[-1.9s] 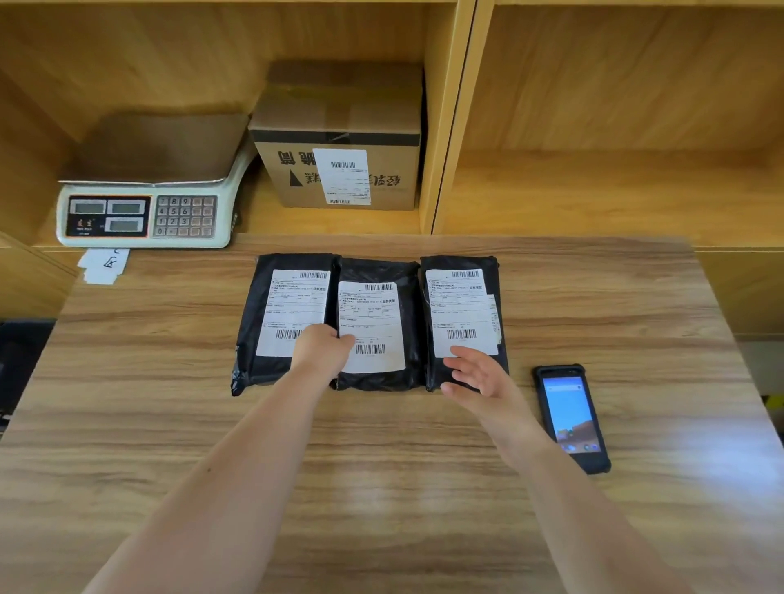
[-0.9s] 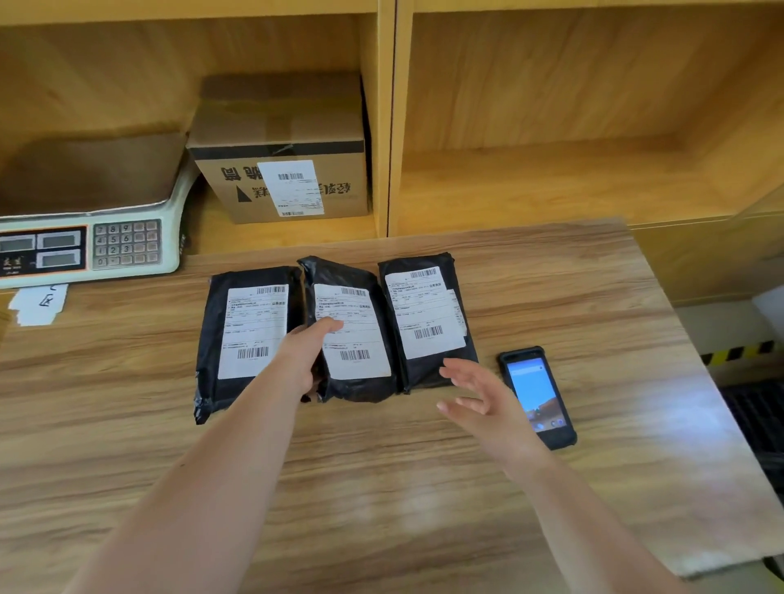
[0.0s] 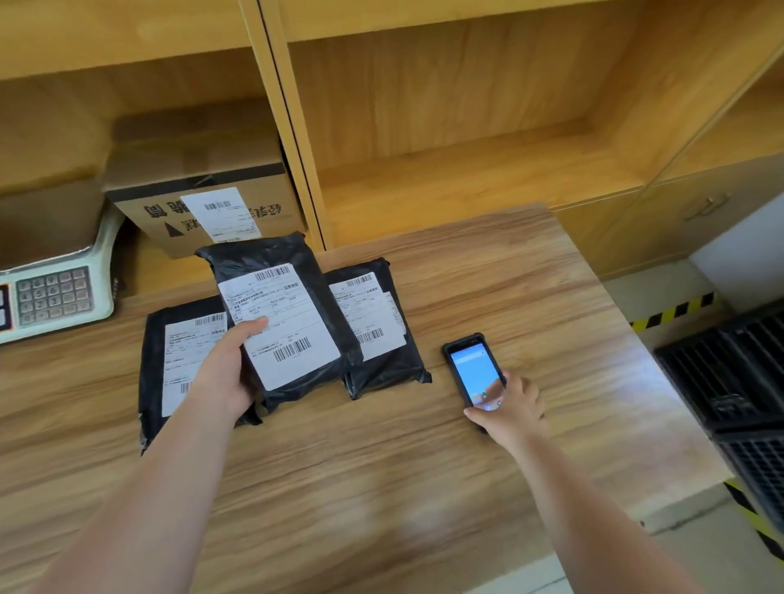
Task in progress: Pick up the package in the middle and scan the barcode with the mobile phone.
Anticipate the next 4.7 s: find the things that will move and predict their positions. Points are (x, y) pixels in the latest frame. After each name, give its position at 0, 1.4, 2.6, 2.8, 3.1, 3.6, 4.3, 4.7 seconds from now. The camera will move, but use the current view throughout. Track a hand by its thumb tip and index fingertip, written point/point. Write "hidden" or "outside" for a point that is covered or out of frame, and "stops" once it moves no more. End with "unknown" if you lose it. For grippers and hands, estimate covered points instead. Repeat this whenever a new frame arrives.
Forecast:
black package with white label: (282, 318) (257, 300) (195, 275) (188, 276) (179, 275) (175, 270) (178, 274) (211, 296)
black mobile phone: (479, 380) (458, 345) (408, 471) (415, 471) (420, 471) (418, 493) (423, 501) (422, 473)
left hand: (273, 321)/(273, 312) (235, 308)/(233, 294) (181, 298)/(167, 270) (177, 297)/(160, 269) (171, 296)/(154, 269) (165, 291)/(148, 262) (166, 297)/(148, 265) (190, 311)/(182, 290)
right hand: (466, 408)/(509, 372) (438, 392)/(467, 324) (393, 515)/(425, 366) (399, 519)/(432, 370) (404, 529)/(438, 377) (404, 547)/(431, 401) (408, 551)/(436, 421) (400, 539)/(440, 401)

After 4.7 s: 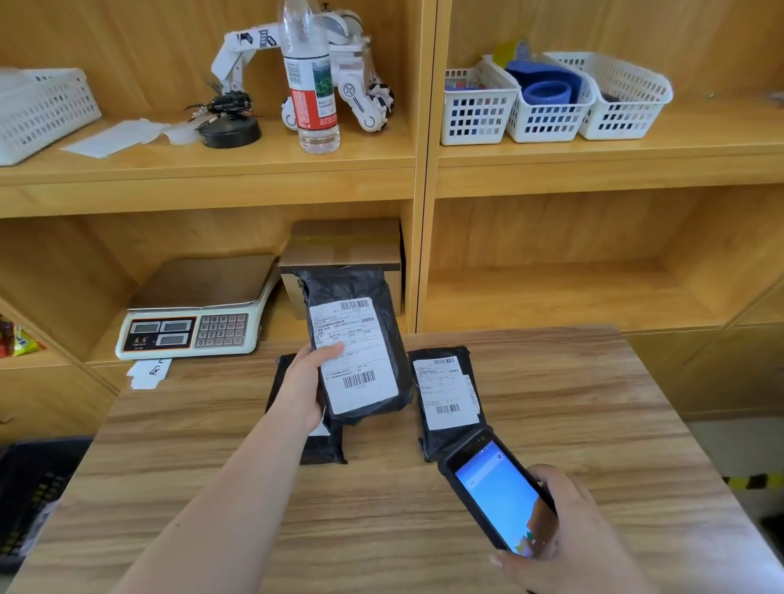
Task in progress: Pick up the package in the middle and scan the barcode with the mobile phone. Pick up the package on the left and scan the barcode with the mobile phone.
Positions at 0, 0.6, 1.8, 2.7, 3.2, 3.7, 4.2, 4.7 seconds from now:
black package with white label: (355, 345) (365, 377) (383, 398) stops
black package with white label: (306, 410) (306, 410) (306, 410) (307, 407) (306, 405) (305, 409) (288, 392) (276, 350)
black mobile phone: (503, 498) (490, 483) (474, 483) (438, 470) (410, 459) (427, 474) (422, 464) hidden
left hand: (344, 352)/(338, 338) (354, 370)/(350, 368) (376, 391)/(359, 385) (287, 395)/(273, 394) (294, 393)/(286, 405) (295, 400)/(281, 377) (277, 388)/(267, 372) (262, 357)/(248, 325)
right hand: (481, 550)/(518, 454) (464, 541)/(497, 462) (429, 538)/(479, 469) (420, 516)/(444, 450) (361, 532)/(422, 462) (402, 529)/(434, 454) (406, 515)/(427, 440) unknown

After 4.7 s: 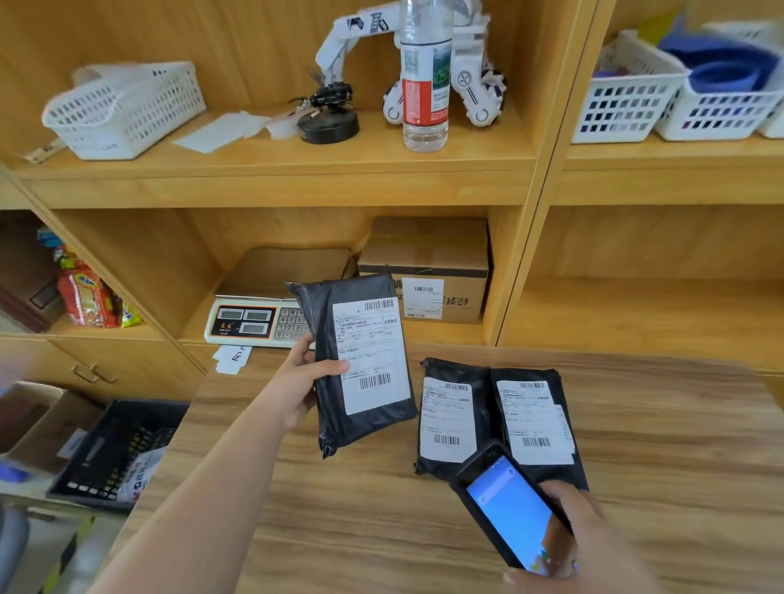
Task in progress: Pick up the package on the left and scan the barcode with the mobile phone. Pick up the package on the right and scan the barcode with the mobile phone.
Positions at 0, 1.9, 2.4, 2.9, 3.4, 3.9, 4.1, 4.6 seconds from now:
black package with white label: (360, 360) hidden hidden hidden (374, 407) stops
black package with overlapping white labels: (537, 430) (537, 430) (537, 430) (537, 430) (537, 430) (537, 430) (546, 432) (556, 434)
black mobile phone: hidden hidden hidden hidden (610, 587) outside outside outside

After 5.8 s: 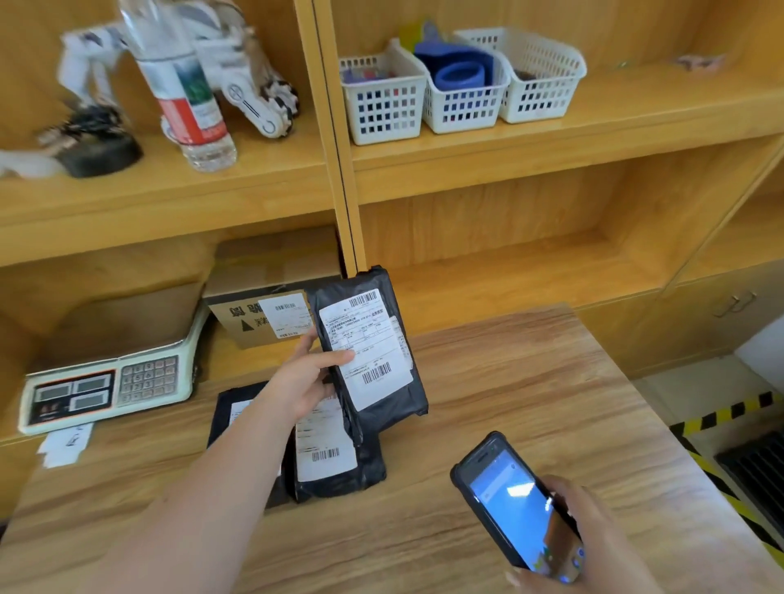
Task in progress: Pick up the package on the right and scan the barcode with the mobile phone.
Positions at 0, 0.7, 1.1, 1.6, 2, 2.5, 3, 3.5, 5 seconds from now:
black mobile phone: hidden hidden hidden hidden hidden (554, 559) (530, 541) (528, 500) (516, 467)

